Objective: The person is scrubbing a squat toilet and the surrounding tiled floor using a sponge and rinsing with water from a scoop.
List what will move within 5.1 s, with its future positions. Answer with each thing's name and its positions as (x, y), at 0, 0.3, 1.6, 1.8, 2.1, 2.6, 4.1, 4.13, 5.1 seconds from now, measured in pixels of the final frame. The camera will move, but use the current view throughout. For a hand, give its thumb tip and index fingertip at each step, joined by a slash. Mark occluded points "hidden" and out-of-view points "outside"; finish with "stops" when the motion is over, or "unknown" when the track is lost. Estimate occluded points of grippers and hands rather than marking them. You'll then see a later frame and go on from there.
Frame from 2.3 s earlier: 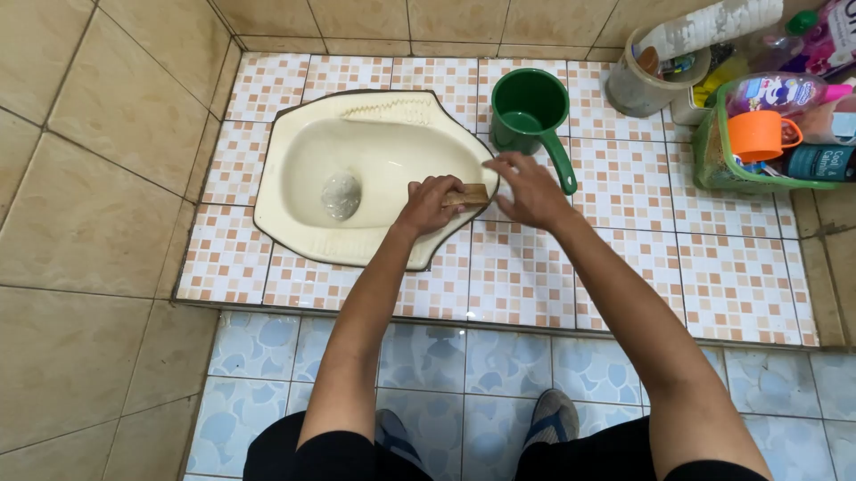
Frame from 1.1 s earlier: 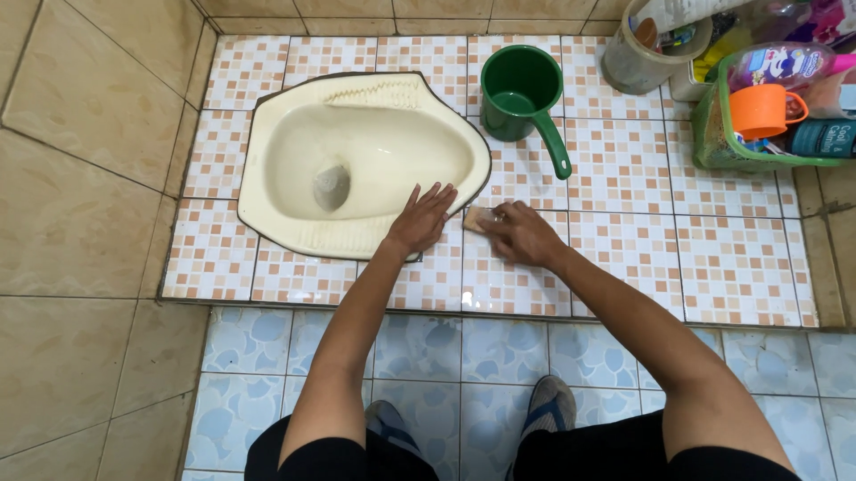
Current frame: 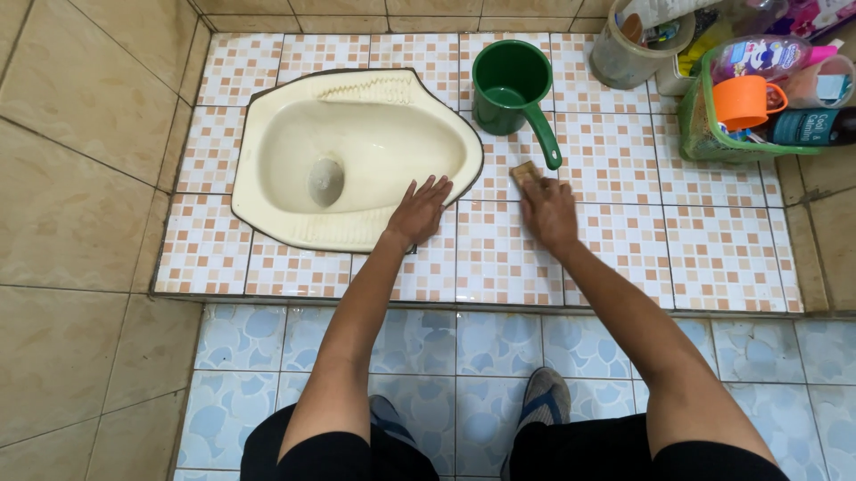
small brown scrubbing block: (528, 179) (515, 187) (570, 187) (513, 210) (607, 183) (571, 178) (492, 216) (508, 203) (557, 180)
left hand: (441, 207)/(451, 186) (442, 208)/(455, 187) (451, 212)/(467, 192) (460, 208)/(475, 187) (464, 206)/(480, 186) (464, 208)/(481, 188) (462, 205)/(482, 190) (462, 205)/(482, 190) (455, 201)/(476, 187)
right hand: (523, 200)/(523, 183) (513, 212)/(505, 194) (562, 211)/(567, 198) (514, 238)/(510, 224) (593, 206)/(603, 188) (560, 198)/(561, 184) (505, 239)/(491, 224) (518, 229)/(509, 213) (549, 205)/(553, 182)

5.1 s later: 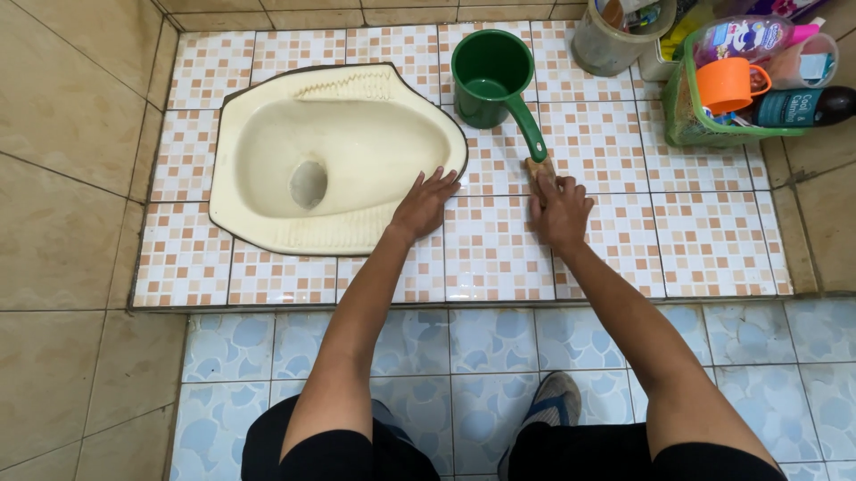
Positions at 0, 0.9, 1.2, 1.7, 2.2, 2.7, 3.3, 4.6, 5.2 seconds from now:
small brown scrubbing block: (542, 174) (520, 179) (511, 184) (539, 175) (522, 177) (504, 187) (472, 208) (486, 191) (513, 169)
right hand: (535, 200)/(538, 176) (514, 205)/(515, 187) (515, 212)/(509, 193) (534, 199)/(539, 179) (518, 206)/(520, 186) (502, 216)/(499, 195) (483, 232)/(471, 213) (494, 215)/(486, 200) (507, 196)/(510, 179)

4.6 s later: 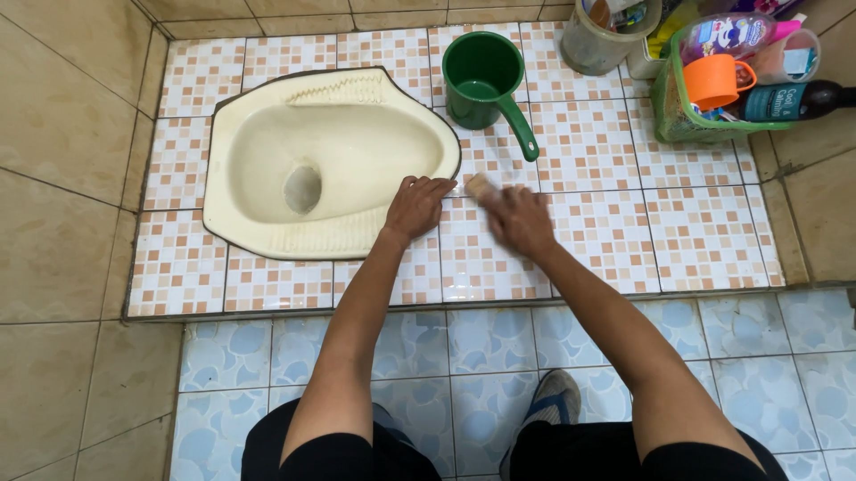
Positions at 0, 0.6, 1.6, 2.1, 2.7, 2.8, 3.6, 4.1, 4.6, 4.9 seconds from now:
small brown scrubbing block: (481, 191) (508, 168) (483, 179) (475, 204) (483, 191) stops
green plastic water scoop: (484, 84) (484, 84) (484, 84) (484, 84) (484, 84) (484, 84) (503, 91) (496, 94) (512, 83) (519, 68)
left hand: (436, 198)/(453, 186) (436, 198)/(451, 185) (460, 217)/(466, 173) (464, 223)/(467, 179) (461, 210)/(460, 182) (459, 210)/(460, 182) (464, 211)/(461, 180) (488, 168)/(491, 155) (504, 146)/(510, 133) (509, 137)/(515, 125)
right hand: (491, 215)/(482, 199) (502, 195)/(505, 178) (498, 203)/(491, 176) (498, 215)/(482, 199) (486, 170)/(483, 159) (503, 161)/(503, 137) (492, 165)/(508, 142) (496, 164)/(502, 153) (515, 139)/(513, 138) (522, 129)/(520, 129)

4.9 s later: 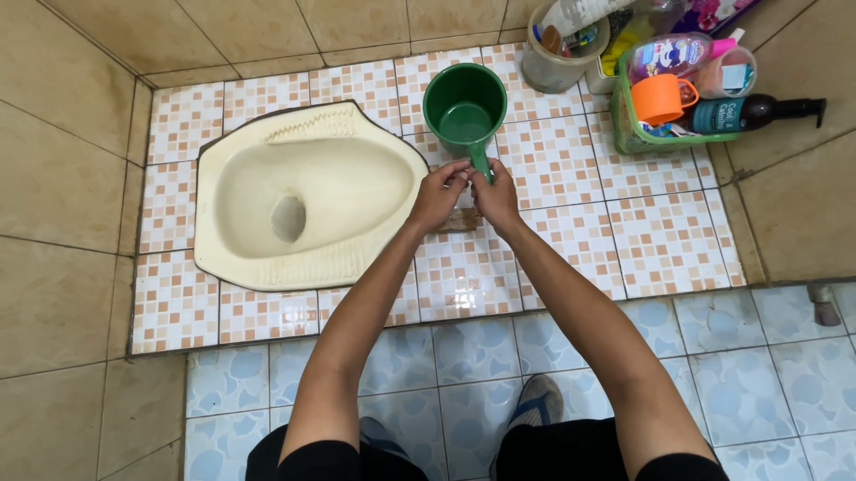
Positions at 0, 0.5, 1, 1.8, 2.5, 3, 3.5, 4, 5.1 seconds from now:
green plastic water scoop: (465, 112) (523, 46) outside outside hidden outside outside outside hidden
left hand: (463, 174)/(469, 161) (514, 139)/(522, 120) (671, 34)/(690, 3) outside outside outside outside outside outside
right hand: (472, 169)/(473, 166) (527, 126)/(528, 123) outside outside outside outside outside outside unknown

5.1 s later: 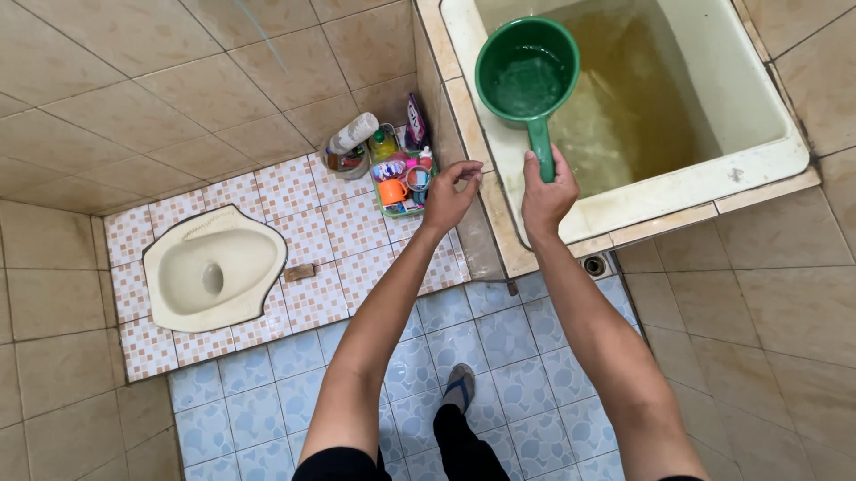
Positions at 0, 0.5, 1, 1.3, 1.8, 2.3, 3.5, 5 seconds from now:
green plastic water scoop: (527, 77) (377, 154) (324, 234) (328, 239) (335, 226) (310, 207) (250, 247) (273, 229)
left hand: (480, 175)/(483, 164) (370, 211)/(372, 202) (311, 263)/(312, 256) (302, 265)/(302, 258) (291, 258)/(292, 252) (259, 257)/(260, 250) (223, 284)/(224, 275) (231, 282)/(233, 278)
right hand: (528, 154)/(548, 145) (402, 205)/(416, 195) (344, 257)/(354, 250) (345, 255)/(350, 252) (336, 245)/(349, 239) (308, 235)/(318, 227) (248, 257)/(257, 244) (277, 273)/(265, 258)

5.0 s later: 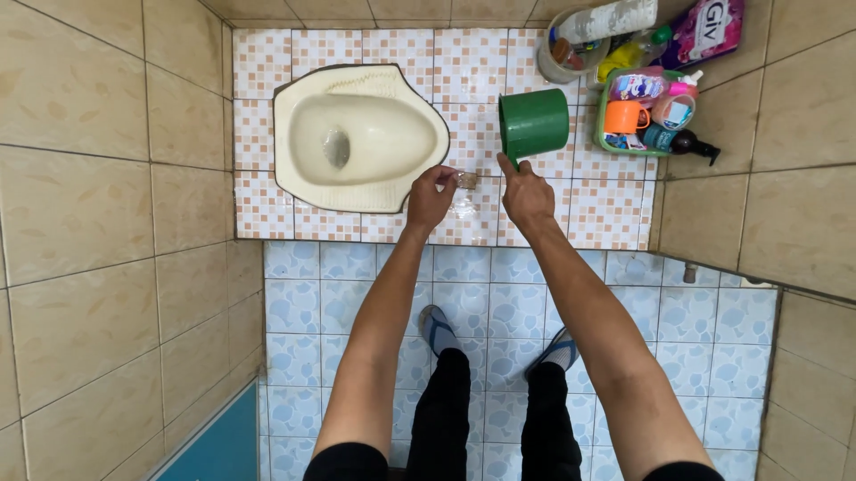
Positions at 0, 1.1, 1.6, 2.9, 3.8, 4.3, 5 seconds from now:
small brown scrubbing block: (461, 180) (461, 180) (461, 180) (461, 180) (463, 184) (494, 190) (496, 192)
green plastic water scoop: (532, 126) (622, 137) (626, 147) (553, 147) stops
left hand: (455, 179)/(456, 174) (616, 166)/(601, 167) (601, 196)/(589, 184) (548, 184)/(547, 166) (464, 200)/(462, 174) (484, 201)/(489, 184) (488, 205)/(495, 187)
right hand: (517, 186)/(502, 160) (634, 199)/(649, 167) (613, 224)/(626, 198) (547, 194)/(554, 182) (510, 208)/(513, 190) (507, 213)/(506, 191) (508, 207)/(502, 189)

